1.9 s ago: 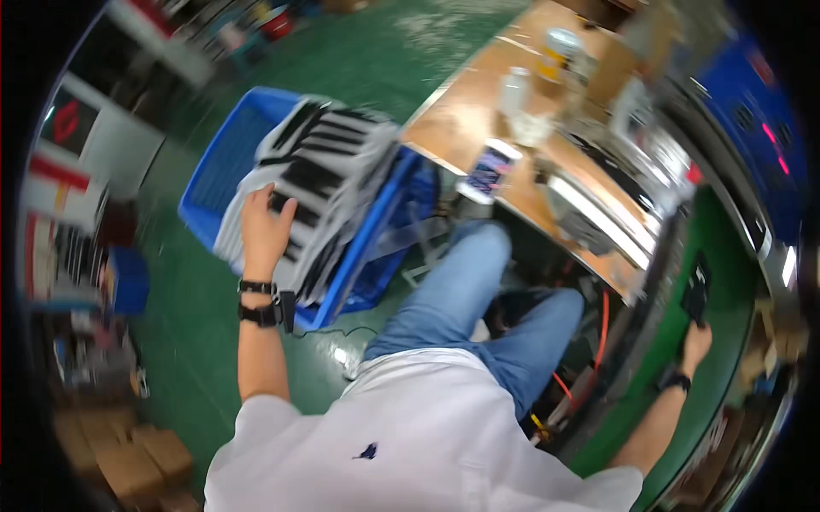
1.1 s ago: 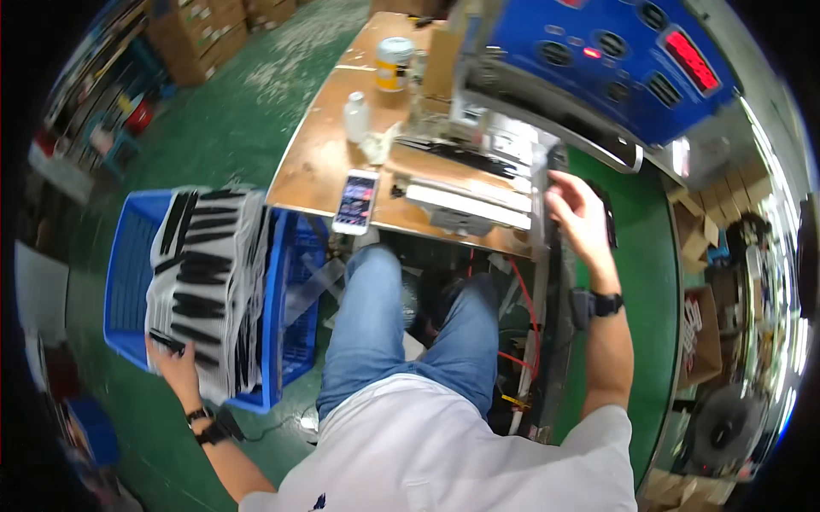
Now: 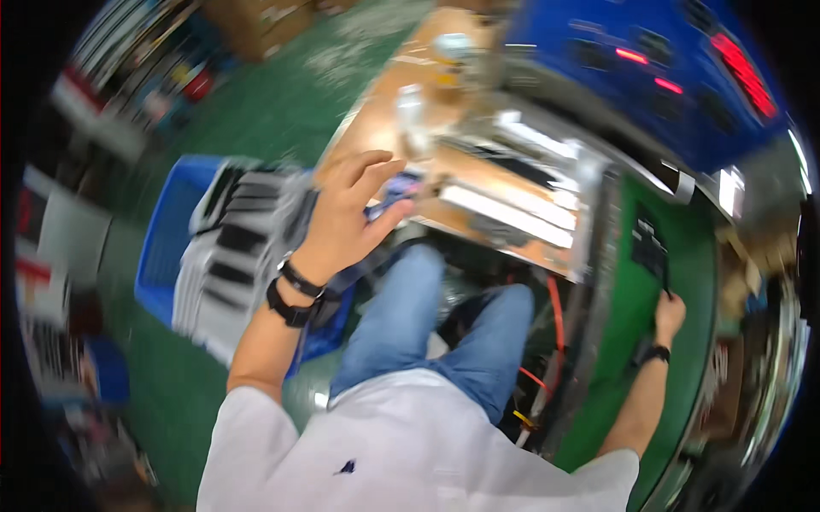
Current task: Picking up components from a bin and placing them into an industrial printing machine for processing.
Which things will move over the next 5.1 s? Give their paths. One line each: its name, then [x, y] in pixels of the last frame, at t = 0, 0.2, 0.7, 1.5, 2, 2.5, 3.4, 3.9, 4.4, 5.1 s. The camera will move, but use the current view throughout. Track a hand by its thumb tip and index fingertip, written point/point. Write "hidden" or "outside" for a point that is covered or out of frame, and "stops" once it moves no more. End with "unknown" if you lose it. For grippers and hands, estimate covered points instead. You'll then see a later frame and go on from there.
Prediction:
black tapered plastic shell: [665, 271] [664, 252] hidden hidden hidden hidden [667, 237] stops
black tapered plastic shell: [502, 160] [502, 160] [502, 160] [634, 225] [666, 266] [669, 239] stops
black tapered plastic shell: [220, 291] [220, 291] [216, 291] [498, 163] [497, 161] [497, 161] [506, 163] [643, 228] [633, 216] [635, 213]
black tapered plastic shell: hidden hidden hidden [229, 281] [229, 281] [229, 281] [221, 274] [212, 230] [368, 168] [527, 172]
left hand: [404, 208]/[399, 170] [278, 251]/[253, 230] [235, 289]/[198, 267] [467, 173]/[483, 140] [357, 199]/[352, 164] [230, 277]/[195, 273] [234, 272]/[196, 253] [218, 235]/[198, 225] [363, 181]/[349, 139] [513, 184]/[526, 159]
right hand: [665, 292]/[669, 295] [668, 279]/[672, 276] [658, 253]/[663, 238] [632, 246]/[641, 234] [665, 288]/[667, 292] [670, 261]/[679, 253] [540, 192]/[551, 169] [635, 257]/[643, 260] [624, 238]/[639, 246] [636, 267]/[643, 277]

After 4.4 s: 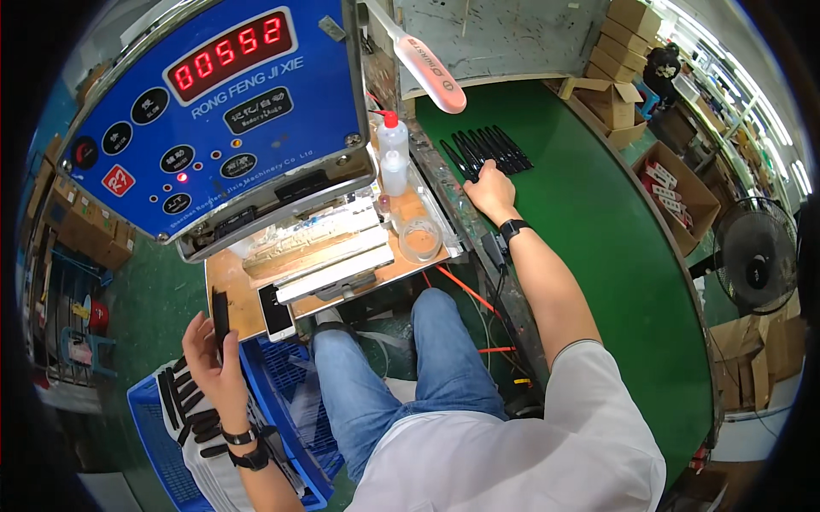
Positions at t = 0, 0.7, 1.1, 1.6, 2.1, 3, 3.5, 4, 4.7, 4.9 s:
black tapered plastic shell: [220, 325] [313, 233] [294, 240] [294, 240] [294, 240] [321, 243] [519, 214] [508, 203] [517, 200] [481, 207]
black tapered plastic shell: [220, 453] [220, 453] [221, 453] [222, 452] [217, 410] [225, 261] [317, 232] [291, 241] stops
left hand: [227, 335]/[197, 313] [312, 250]/[305, 224] [265, 338]/[239, 322] [227, 451]/[200, 460] [196, 438]/[183, 432] [229, 268]/[220, 249] [304, 260]/[299, 226] [183, 396]/[171, 388] [188, 425]/[187, 422] [180, 441]/[178, 443]
right hand: [468, 182]/[487, 175] [494, 195]/[508, 196] [480, 212]/[483, 211] [384, 251]/[387, 248] [365, 236]/[375, 215] [360, 246]/[358, 225] [527, 239]/[535, 234] [520, 228]/[528, 218] [535, 225]/[542, 209] [496, 230]/[501, 214]

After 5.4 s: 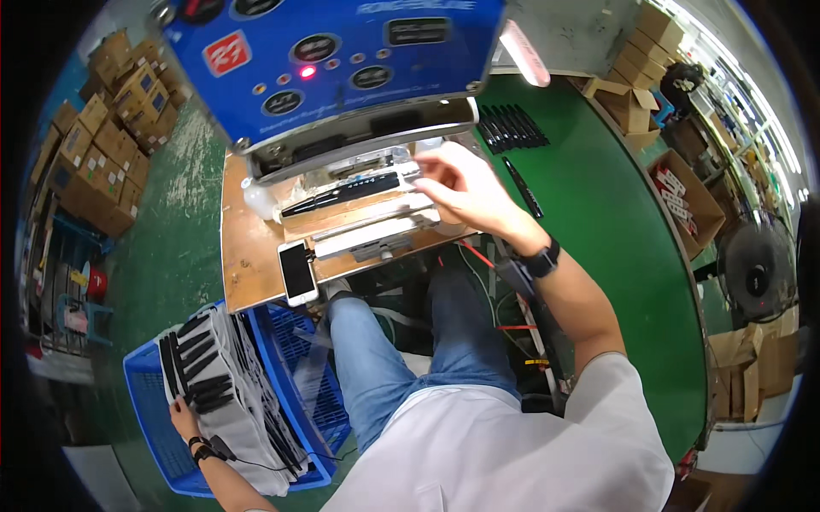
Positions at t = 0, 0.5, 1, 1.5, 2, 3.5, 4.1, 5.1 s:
black tapered plastic shell: [342, 193] [459, 162] [528, 180] [527, 178] [516, 171] stops
black tapered plastic shell: hidden hidden [162, 421] [229, 270] [347, 196] [344, 195] [539, 164] [528, 167]
black tapered plastic shell: hidden hidden hidden hidden hidden [178, 309] [360, 189] [391, 171]
left hand: [177, 395]/[178, 402] [177, 398]/[172, 406] [156, 422]/[153, 422] [232, 284]/[218, 265] [342, 220]/[331, 190] [176, 328]/[168, 317] [335, 213]/[328, 191] [175, 372]/[171, 374]
right hand: [421, 188]/[419, 164] [483, 183]/[486, 169] [539, 202]/[547, 200] [534, 198]/[544, 195] [539, 191]/[543, 187] [421, 186]/[416, 164] [553, 183]/[558, 181] [570, 201]/[573, 185]

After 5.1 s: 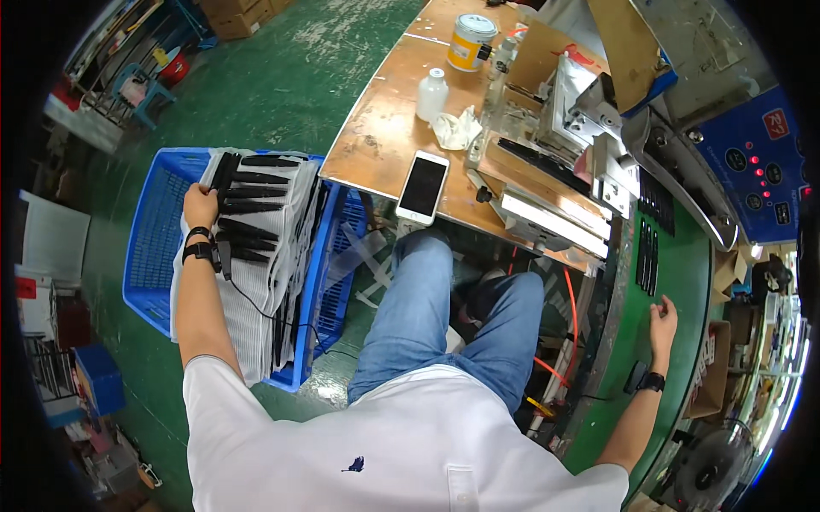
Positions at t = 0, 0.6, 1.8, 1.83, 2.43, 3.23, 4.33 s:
black tapered plastic shell: [545, 164] [520, 158] [658, 259] stops
black tapered plastic shell: [219, 177] [286, 131] [545, 167] [545, 167] [545, 167] [558, 159] [659, 256]
black tapered plastic shell: [229, 179] [229, 179] [229, 179] [229, 179] [226, 179] [217, 180] [585, 184]
left hand: [213, 190]/[207, 189] [277, 151]/[271, 133] [413, 205]/[406, 175] [413, 200]/[402, 169] [216, 196]/[207, 194] [209, 192]/[207, 190] [541, 183]/[560, 157]
right hand: [654, 307]/[664, 297] [595, 207]/[600, 185] [652, 296]/[662, 287] [651, 298]/[661, 288] [658, 292]/[667, 281] [602, 206]/[609, 192] [649, 296]/[660, 289]

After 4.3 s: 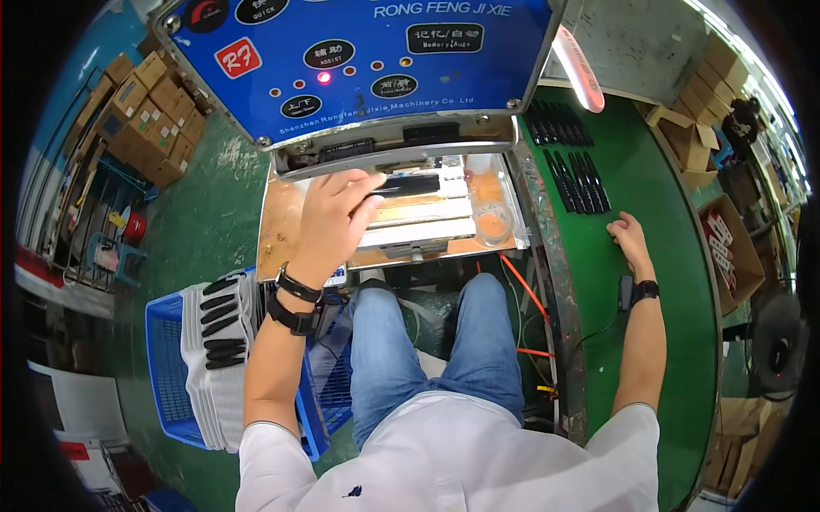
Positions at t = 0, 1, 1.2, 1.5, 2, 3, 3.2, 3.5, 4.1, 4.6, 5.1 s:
black tapered plastic shell: [395, 187] [363, 196] [363, 196] [363, 196] [478, 181] [604, 173] [604, 173] [604, 173] [604, 173] [604, 173] hidden
black tapered plastic shell: [225, 362] [229, 362] [216, 356] [201, 315] [354, 197] [381, 190] [381, 190] [381, 190] [391, 181] [626, 185] [611, 183]
black tapered plastic shell: [225, 352] [225, 352] [225, 352] [225, 352] [225, 352] [225, 352] [226, 352] [223, 353] [250, 258] [404, 185] [390, 186]
left hand: [375, 207]/[376, 177] [234, 359]/[207, 364] [223, 348]/[191, 347] [217, 324]/[197, 313] [337, 215]/[335, 185] [238, 344]/[207, 354] [238, 347]/[208, 356] [238, 350]/[210, 355] [257, 271]/[242, 246] [396, 213]/[395, 170] [212, 312]/[200, 312]
right hand: [609, 226]/[621, 211] [623, 208]/[630, 196] [610, 197]/[613, 176] [484, 198]/[480, 167] [504, 196]/[506, 169] [635, 195]/[642, 179] [612, 193]/[615, 175] [549, 183]/[545, 158] [449, 196]/[447, 165] [633, 212]/[637, 211] [632, 201]/[634, 199]

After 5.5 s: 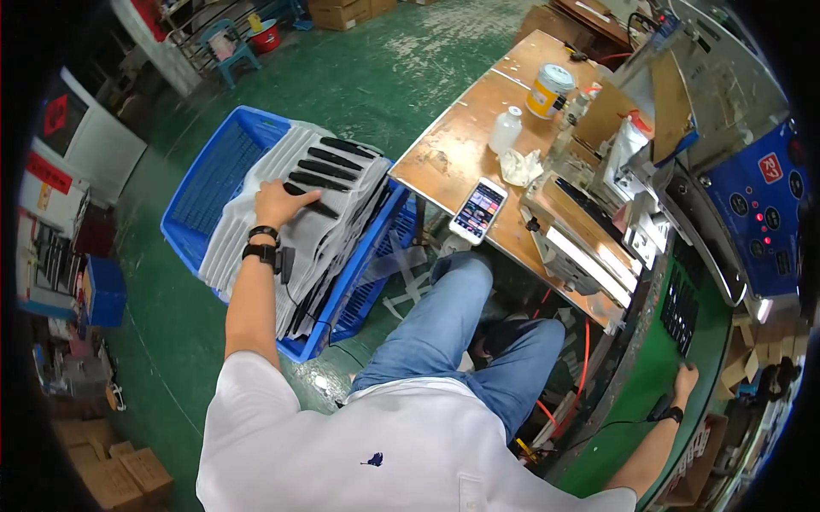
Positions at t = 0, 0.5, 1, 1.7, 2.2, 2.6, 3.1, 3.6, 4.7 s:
black tapered plastic shell: [594, 212] [594, 212] [665, 288] [651, 348] stops
black tapered plastic shell: [310, 201] [301, 181] [584, 209] [592, 214] [592, 214] [592, 214] [612, 220] [665, 362] [658, 348]
black tapered plastic shell: [319, 182] [319, 182] [319, 182] [316, 180] [315, 179] [293, 166] [522, 177] [550, 194] [590, 224]
left hand: [314, 195]/[282, 190] [308, 174]/[290, 157] [579, 222]/[600, 200] [359, 156]/[336, 148] [315, 178]/[278, 170] [293, 158]/[271, 150] [549, 205]/[581, 176] [612, 254]/[635, 230] [367, 147]/[333, 132]
right hand: [684, 364]/[690, 363] [636, 271]/[643, 251] [662, 322]/[670, 316] [640, 370]/[651, 369] [649, 356]/[661, 347] [646, 296]/[658, 280] [636, 271]/[648, 253] [657, 386]/[661, 386] [647, 389]/[658, 381]

